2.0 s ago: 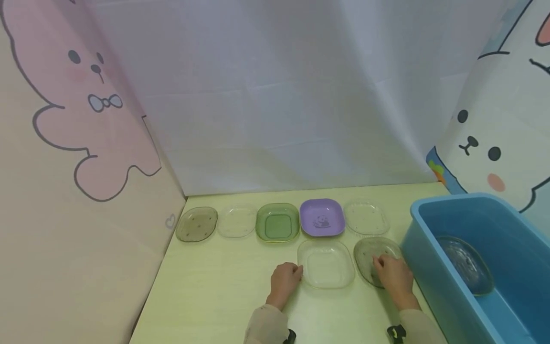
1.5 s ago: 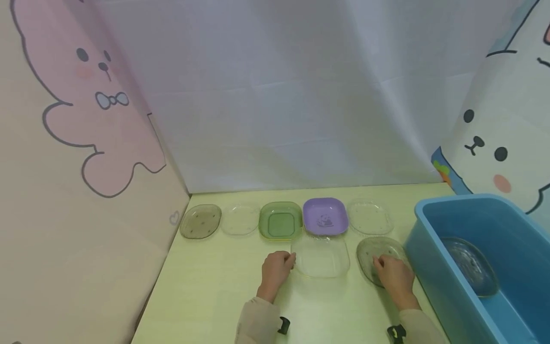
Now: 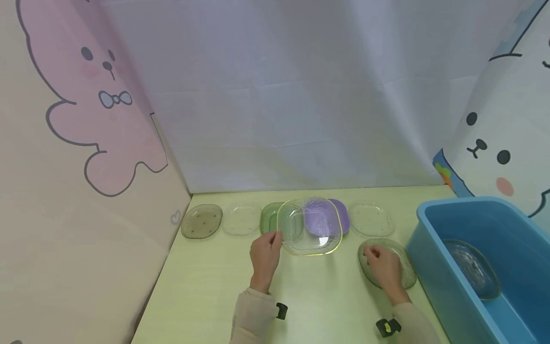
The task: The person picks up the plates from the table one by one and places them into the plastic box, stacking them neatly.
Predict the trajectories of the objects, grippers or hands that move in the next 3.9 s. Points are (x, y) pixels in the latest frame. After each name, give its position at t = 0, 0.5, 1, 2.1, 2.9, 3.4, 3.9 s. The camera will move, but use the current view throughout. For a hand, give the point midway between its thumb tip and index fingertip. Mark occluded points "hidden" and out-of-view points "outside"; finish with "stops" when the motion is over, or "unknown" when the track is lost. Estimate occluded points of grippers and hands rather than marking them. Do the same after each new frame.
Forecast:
clear gold-rimmed plate: (309, 226) (311, 231) (312, 235) (315, 235) (332, 191) (338, 155) (372, 146)
left hand: (279, 239) (280, 243) (282, 245) (287, 245) (285, 250) (286, 253) (285, 258)
right hand: (363, 250) (348, 246) (342, 250) (343, 250) (363, 206) (373, 171) (409, 156)

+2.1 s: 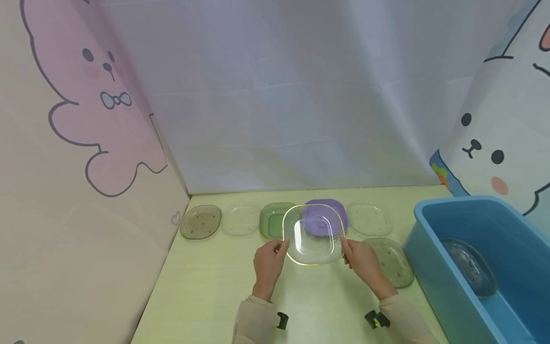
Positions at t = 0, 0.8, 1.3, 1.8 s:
clear gold-rimmed plate: (314, 234) (330, 191) (337, 155) (370, 146)
left hand: (287, 244) (285, 249) (286, 252) (284, 257)
right hand: (342, 249) (361, 205) (371, 170) (406, 155)

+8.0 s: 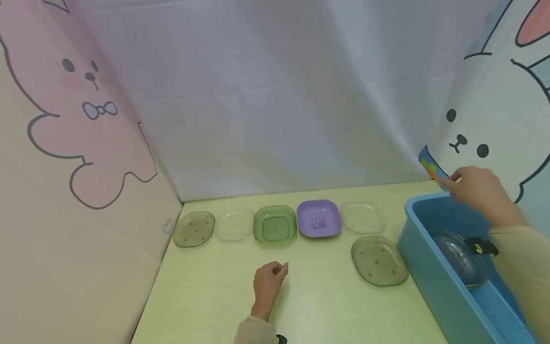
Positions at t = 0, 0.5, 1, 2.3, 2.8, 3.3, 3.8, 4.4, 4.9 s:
smoky dotted translucent plate: (379, 261) (379, 261) (379, 261) (379, 261) (379, 261) (379, 261) (377, 259) (369, 259) (333, 262)
left hand: (286, 269) (284, 269) (296, 266) (320, 265) (342, 265) (354, 268) (356, 270) (341, 272) (306, 272)
right hand: (447, 186) (429, 145) (390, 165) (374, 228) (374, 229) (371, 232) stops

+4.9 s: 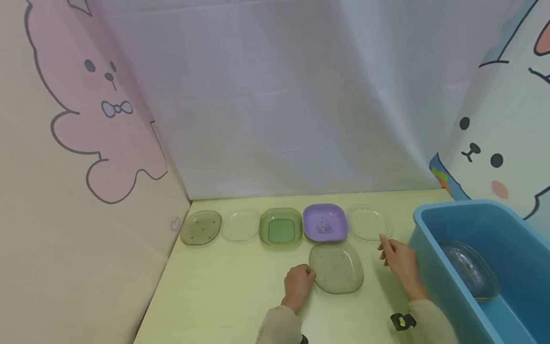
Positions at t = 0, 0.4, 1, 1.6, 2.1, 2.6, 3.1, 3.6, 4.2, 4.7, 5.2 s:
smoky dotted translucent plate: (336, 268) (313, 266) (305, 262) (307, 250) (309, 247) (310, 241) (312, 246) (313, 249) (313, 251) (314, 249) (314, 246)
left hand: (309, 277) (286, 277) (280, 273) (280, 261) (283, 257) (284, 251) (286, 255) (287, 257) (289, 260) (290, 258) (290, 255)
right hand: (379, 243) (376, 245) (371, 246) (370, 248) (370, 250) (365, 250) (348, 253) (339, 259) (337, 261) (338, 260) (338, 255)

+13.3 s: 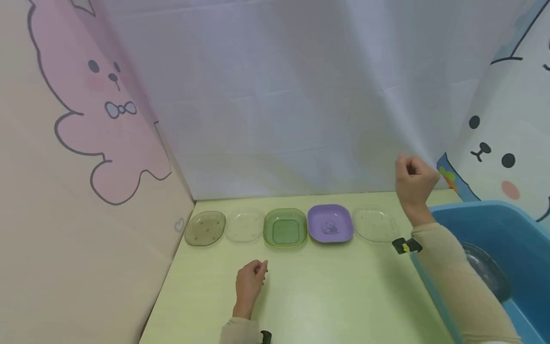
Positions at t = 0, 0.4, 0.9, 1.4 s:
left hand: (266, 267) (249, 267) (236, 261) (208, 251)
right hand: (403, 165) (372, 218) (374, 238) (379, 246)

